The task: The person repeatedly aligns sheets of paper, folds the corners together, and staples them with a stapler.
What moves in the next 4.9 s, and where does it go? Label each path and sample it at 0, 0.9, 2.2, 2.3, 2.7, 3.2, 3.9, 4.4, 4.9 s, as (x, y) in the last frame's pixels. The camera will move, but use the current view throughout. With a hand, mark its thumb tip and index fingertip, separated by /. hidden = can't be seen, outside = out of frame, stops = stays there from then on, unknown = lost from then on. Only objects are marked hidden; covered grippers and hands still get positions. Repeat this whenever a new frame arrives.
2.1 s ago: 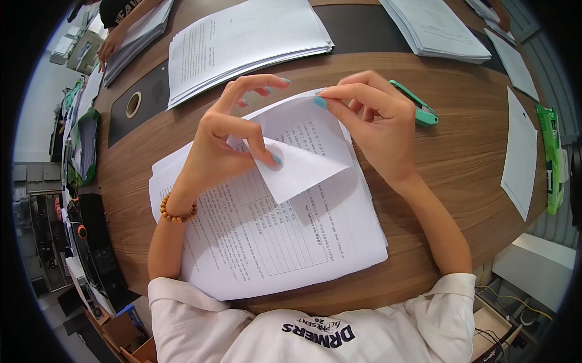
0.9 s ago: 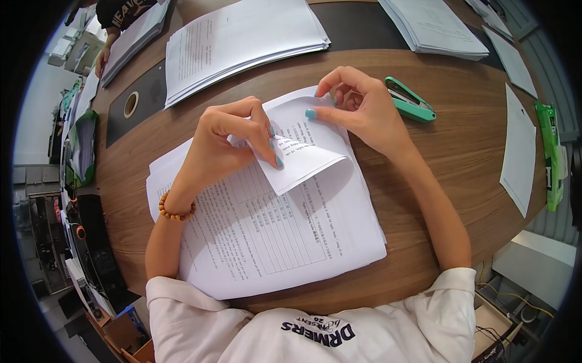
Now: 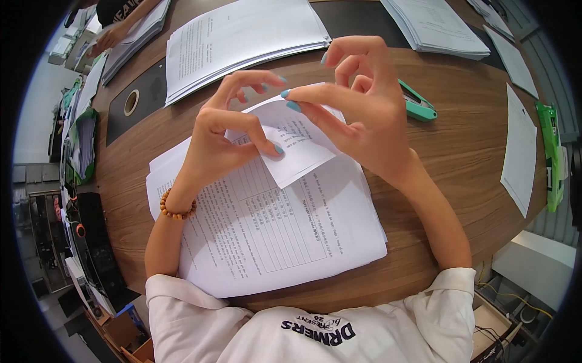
set of printed sheets: (271, 213) (273, 213) (274, 211) (275, 211) (279, 211) (281, 207) (271, 212) (299, 187) (499, 138)
left hand: (275, 149)/(276, 147) (271, 160)/(263, 161) (256, 149)/(243, 150) (259, 149)/(247, 150) (262, 151)/(253, 150) (266, 151)/(252, 122) (284, 114)/(304, 79) (130, 169)/(155, 87) (443, 123)/(436, 96)
right hand: (304, 104)/(301, 96) (315, 99)/(321, 94) (316, 98)/(318, 95) (317, 97)/(317, 92) (304, 109)/(297, 98) (332, 173)/(325, 145) (330, 131)/(332, 95) (446, 124)/(442, 107) (522, 209)/(537, 199)

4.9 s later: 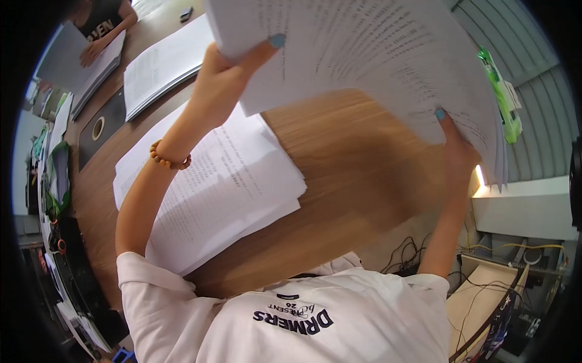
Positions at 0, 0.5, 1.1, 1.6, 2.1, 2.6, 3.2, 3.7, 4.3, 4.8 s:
green stapler: (306, 70) (306, 70) (306, 70) (306, 70) (306, 70) (306, 70) (306, 70) (306, 70) (280, 77) (268, 87)
set of printed sheets: (359, 50) (405, 102) (410, 75) (400, 58) (207, 162) (196, 169) (200, 169) (205, 173) (201, 172) (198, 172)
left hand: (279, 49)/(282, 41) (331, 86)/(332, 74) (327, 68)/(332, 62) (303, 59)/(303, 55) (121, 206)/(104, 182) (231, 83)/(240, 74) (226, 95)/(232, 76) (228, 102)/(239, 80) (226, 99)/(234, 90) (229, 99)/(228, 88)
right hand: (441, 112)/(458, 101) (447, 142)/(464, 126) (451, 120)/(463, 112) (442, 109)/(448, 100) (257, 154)/(254, 146) (266, 167)/(266, 157) (243, 116)/(247, 82) (257, 99)/(256, 71) (278, 95)/(269, 69) (266, 100)/(263, 82)

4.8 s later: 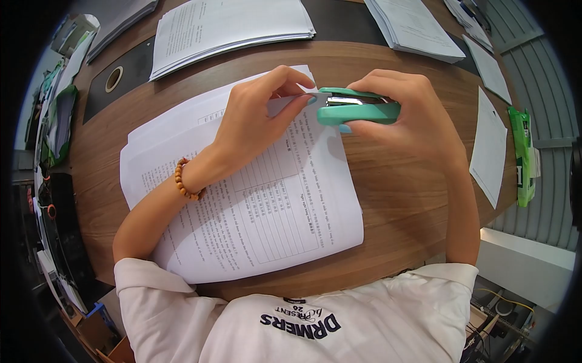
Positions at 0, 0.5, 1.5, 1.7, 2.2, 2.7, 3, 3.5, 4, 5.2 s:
green stapler: (358, 107) (354, 104) (403, 107) stops
set of printed sheets: (259, 195) (257, 193) (251, 167) (285, 69) outside (216, 17) (219, 18) (230, 24) stops
set of printed sheets: (203, 200) (203, 200) (203, 200) (203, 200) (203, 200) (203, 200) (203, 200) (226, 188) (245, 181) (236, 180)
left hand: (304, 101)/(307, 87) (311, 113)/(319, 86) (272, 64)/(281, 47) unknown
right hand: (355, 124)/(355, 98) (350, 119)/(352, 98) (389, 118)/(415, 79) (360, 164)/(359, 88) outside (251, 26)/(226, 22) (285, 35)/(260, 24) (338, 86)/(340, 84) (313, 117)/(323, 85) (293, 69)/(291, 69)

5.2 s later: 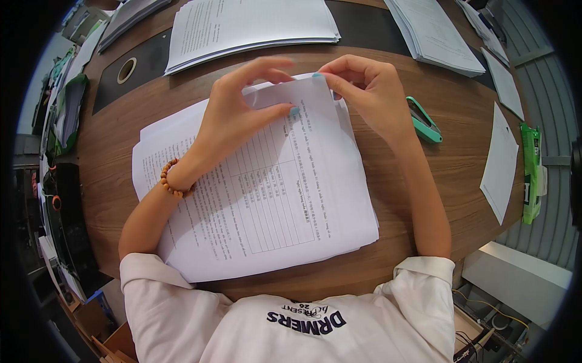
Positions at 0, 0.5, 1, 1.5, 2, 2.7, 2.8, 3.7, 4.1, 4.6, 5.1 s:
set of printed sheets: (257, 189) (260, 190) (262, 189) (263, 188) (270, 190) (260, 198) stops
left hand: (288, 109)/(294, 87) (276, 114)/(290, 110) (278, 115)/(289, 109) (281, 112)/(288, 105) (300, 102)/(299, 95) (288, 130)/(299, 126) (289, 131)/(299, 126) (285, 122)/(285, 115) (278, 125)/(286, 129) stops
right hand: (323, 77)/(319, 76) (323, 89)/(328, 78) (328, 84)/(331, 80) (328, 78)/(326, 74) (326, 74)/(321, 72) (324, 93)/(325, 77) (321, 92)/(322, 79) (325, 71)/(321, 69) (318, 102)/(324, 88) (320, 92)/(318, 84) (324, 84)/(330, 79)

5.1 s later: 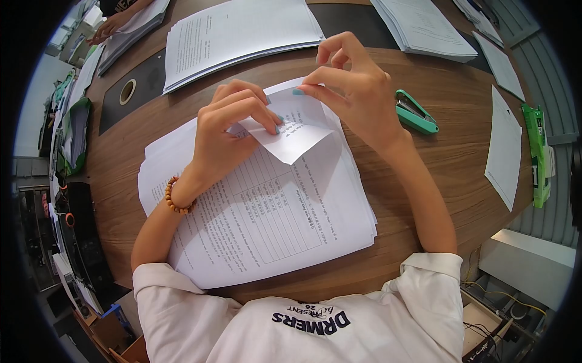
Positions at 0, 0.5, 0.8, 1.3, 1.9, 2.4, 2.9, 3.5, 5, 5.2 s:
set of printed sheets: (257, 204) (259, 204) (258, 201) (256, 202) (296, 188) (483, 95) (493, 147) (486, 160) (275, 187) (273, 197)
left hand: (265, 133)/(273, 132) (268, 141)/(270, 132) (270, 150)/(280, 142) (271, 125)/(275, 107) (210, 97)/(134, 26) (388, 49)/(385, 34) (433, 148)/(437, 128) (444, 129)/(441, 114) (127, 132)/(123, 90) (312, 69)/(328, 44)
right hand: (307, 88)/(311, 83) (311, 96)/(308, 87) (310, 103)/(312, 94) (302, 101)/(295, 89) (391, 141)/(382, 132) (520, 184)/(524, 169) (518, 209)/(521, 204) (497, 203)/(505, 197) (345, 182)/(342, 174) (341, 187)/(339, 183)

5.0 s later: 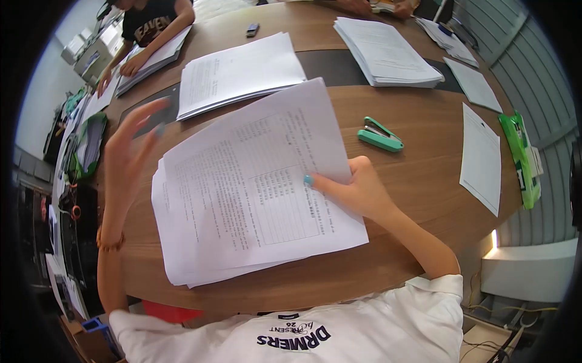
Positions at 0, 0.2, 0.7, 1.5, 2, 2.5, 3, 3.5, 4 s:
green stapler: (380, 136) (380, 136) (380, 136) (348, 136) (345, 137) (343, 134) (344, 136) (391, 191) hidden
set of printed sheets: (259, 186) (256, 189) (267, 191) (266, 205) (265, 203) (265, 204) (265, 205) (238, 235) (239, 204)
left hand: (158, 129)/(160, 100) (281, 96)/(293, 80) (305, 111)/(308, 103) (308, 133)/(316, 126) (312, 130)/(295, 119) (311, 135)/(304, 116) (314, 145)/(321, 125) (261, 220)/(263, 207) (229, 158)/(228, 149)
right hand: (311, 181)/(312, 179) (309, 186)/(310, 186) (337, 167)/(341, 159) (341, 151)/(340, 121) (336, 151)/(337, 128) (334, 148)/(336, 128) (334, 148)/(343, 130) (376, 209)/(376, 160) (346, 166)/(343, 128)

